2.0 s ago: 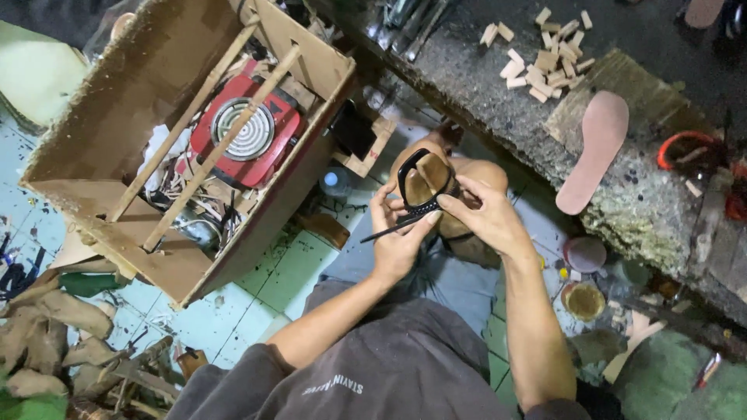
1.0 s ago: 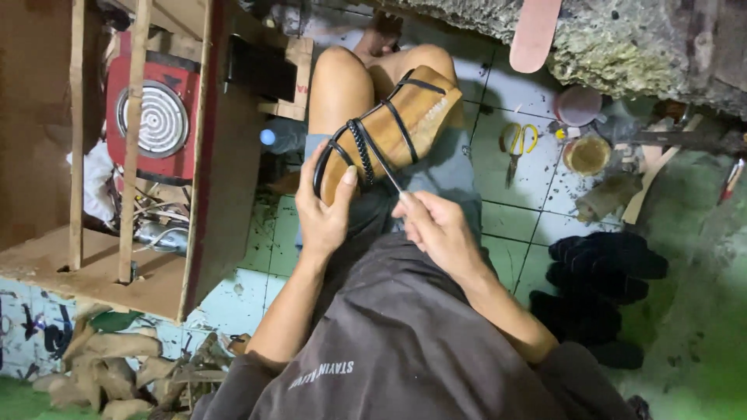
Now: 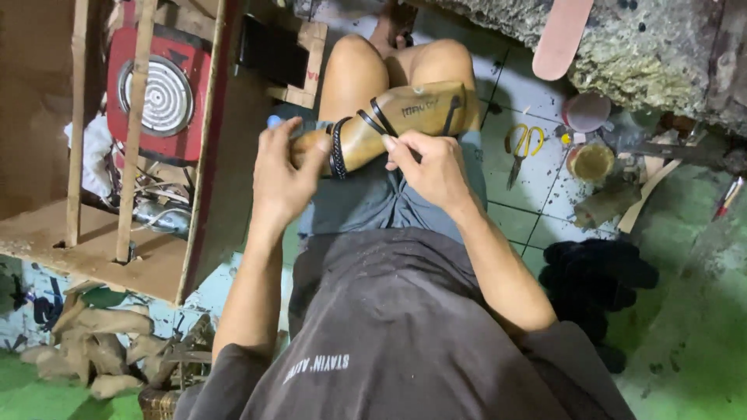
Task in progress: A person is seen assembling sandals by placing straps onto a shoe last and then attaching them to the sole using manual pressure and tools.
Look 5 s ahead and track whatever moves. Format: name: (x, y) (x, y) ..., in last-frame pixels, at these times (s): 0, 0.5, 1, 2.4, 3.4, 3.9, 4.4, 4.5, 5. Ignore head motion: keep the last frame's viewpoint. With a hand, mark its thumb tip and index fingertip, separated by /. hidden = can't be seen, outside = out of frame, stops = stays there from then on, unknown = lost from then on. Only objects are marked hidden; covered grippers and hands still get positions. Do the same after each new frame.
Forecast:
wooden shoe last: (383, 128) (390, 102) (408, 96) (424, 86) (435, 60) (444, 62) (446, 66) (445, 69) (395, 108)
black strappy sandal: (356, 140) (398, 126) (412, 119) (414, 121) (421, 108) (425, 106) (423, 109) (420, 109) (392, 126)
cobbler's hammer: hidden hidden hidden hidden (510, 164) (593, 262) (478, 134) (523, 189) (551, 214)
left hand: (327, 143)/(307, 115) (368, 150)/(376, 66) (391, 141)/(399, 83) (439, 110)/(426, 81) (447, 94)/(430, 74) (445, 64)/(401, 83) (440, 61)/(408, 81) (438, 61)/(410, 82) (459, 170)/(497, 113)
right hand: (388, 141)/(389, 159) (407, 143)/(399, 164) (406, 131)/(399, 154) (618, 80)/(606, 86) (491, 186)/(488, 171) (525, 244)/(517, 205) (465, 165)/(471, 156) (486, 189)/(480, 173) (509, 219)/(492, 231)

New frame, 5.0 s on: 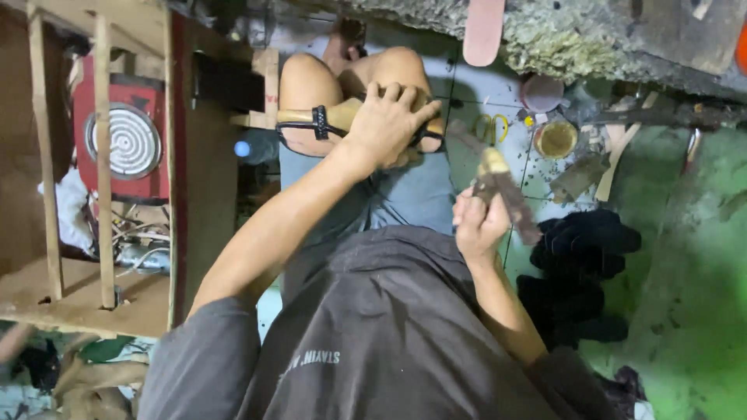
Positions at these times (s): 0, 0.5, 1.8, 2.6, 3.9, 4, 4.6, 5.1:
wooden shoe last: (344, 117) (362, 126) (379, 90) (341, 98) (311, 139) (309, 138) (310, 149) (317, 166)
black strappy sandal: (344, 134) (368, 109) (385, 110) (375, 110) (247, 138) (245, 136) (247, 143) (265, 167)
cobbler's hammer: (496, 187) (442, 136) (389, 133) (615, 15) (612, 29) stops
left hand: (416, 164)/(438, 105) (326, 109)/(300, 98) (327, 104)/(312, 95) (391, 121)/(416, 62) (208, 108)/(242, 106) (209, 107)/(244, 105) (162, 135)/(230, 88) (212, 125)/(239, 100)
right hand: (468, 200)/(456, 215) (435, 154)/(433, 173) (391, 151)/(397, 158) (599, 26)/(617, 36) (314, 171)/(304, 167) (311, 173)/(303, 167) (325, 200)/(329, 146) (315, 213)/(300, 161)

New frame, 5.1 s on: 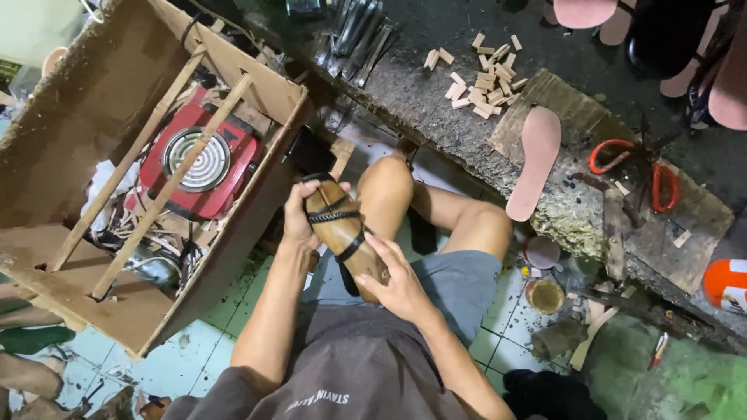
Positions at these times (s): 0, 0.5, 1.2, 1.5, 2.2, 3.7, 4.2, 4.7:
wooden shoe last: (344, 237) (371, 224) (382, 305) stops
black strappy sandal: (336, 228) (355, 203) (377, 182) (394, 189) (395, 193) hidden hidden hidden
left hand: (315, 182)/(338, 172) (375, 254)/(351, 192) (326, 165)/(383, 155) (341, 161)/(428, 159) (352, 166)/(420, 157) (416, 201)/(421, 195) (452, 212)/(461, 202) (461, 208)/(467, 204)
right hand: (358, 279)/(366, 234) (386, 263)/(397, 217) (403, 291)/(406, 256) (399, 282)/(399, 272) (395, 285)/(396, 267) outside unknown

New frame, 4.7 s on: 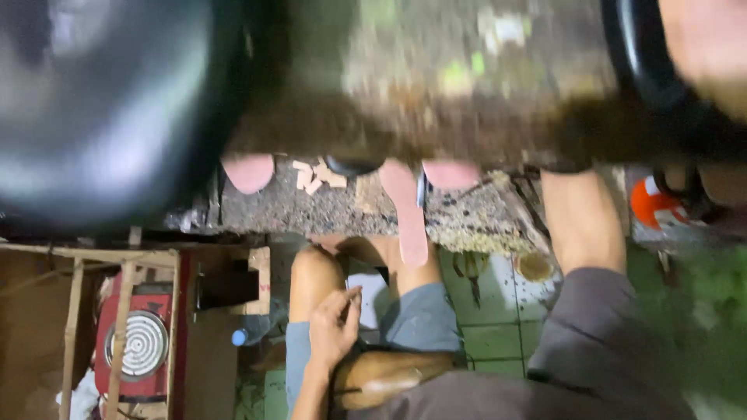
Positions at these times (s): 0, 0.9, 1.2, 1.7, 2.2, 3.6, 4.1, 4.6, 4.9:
wooden shoe last: (391, 377) (391, 377) (391, 377) (387, 370) (362, 319) (372, 305) (357, 325) (344, 295) (365, 317)
pink insole: hidden (356, 378) (446, 224) (447, 289) stops
black padded sandal sole: hidden (272, 313) (224, 383) (222, 419) (282, 372) (348, 380) (341, 409) (314, 404) (351, 395)
left hand: (355, 301)/(361, 290) (310, 333)/(253, 312) (212, 379)/(197, 336) (199, 400)/(230, 371) (310, 394)/(282, 345) (332, 398)/(303, 350) (347, 417)/(332, 349) (333, 382)/(296, 330) (348, 418)/(317, 353)
right hand: outside (375, 386)/(372, 374) (459, 225)/(469, 213) outside/(360, 387) (336, 403)/(334, 358) (372, 374)/(381, 345) (380, 360)/(380, 354) (369, 348)/(366, 339) (387, 341)/(370, 351)

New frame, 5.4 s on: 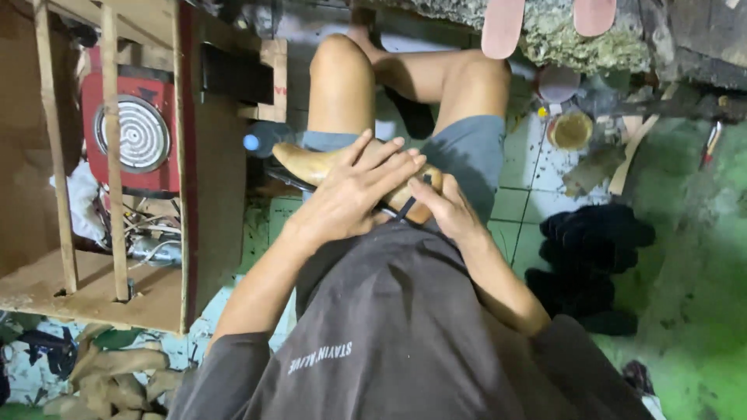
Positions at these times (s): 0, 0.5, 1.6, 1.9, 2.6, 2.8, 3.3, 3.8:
wooden shoe last: (350, 169) (371, 137) (337, 202) (399, 216) (443, 187) (440, 184) (451, 175) (456, 178)
black padded sandal sole: (306, 187) (362, 185) (299, 126) hidden hidden hidden hidden hidden
left hand: (391, 216)/(417, 161) (295, 132)/(318, 91) (285, 199)/(341, 134) (383, 174)/(416, 160) (449, 135)/(414, 128) (446, 129)/(420, 130) (458, 118)/(436, 104) (462, 114)/(444, 102)
right hand: (386, 177)/(401, 180) (429, 220)/(477, 187) (375, 271)/(399, 221) (447, 191)/(456, 154) (460, 120)/(472, 97) (465, 113)/(477, 97) outside outside

